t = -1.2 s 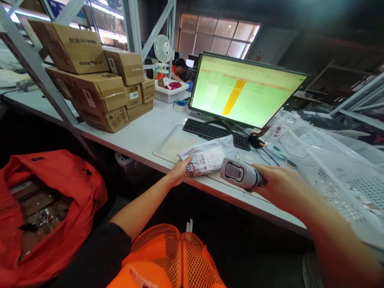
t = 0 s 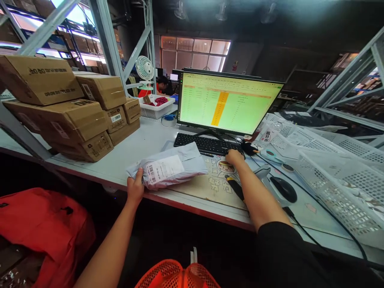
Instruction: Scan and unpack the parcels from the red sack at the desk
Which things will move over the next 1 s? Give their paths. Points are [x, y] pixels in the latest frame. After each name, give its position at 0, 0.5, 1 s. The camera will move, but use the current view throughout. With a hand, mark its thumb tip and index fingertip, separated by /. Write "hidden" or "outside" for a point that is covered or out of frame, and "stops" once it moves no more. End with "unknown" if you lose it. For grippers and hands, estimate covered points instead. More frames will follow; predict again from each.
gray plastic mailer parcel: [170, 167] [172, 166] [209, 191]
black and yellow utility knife: [235, 187] [240, 193] [249, 180]
left hand: [141, 168]/[144, 173] [143, 165]/[146, 169] [179, 227]/[200, 222]
right hand: [224, 156]/[227, 153] [228, 178]/[229, 172] [247, 170]/[242, 164]

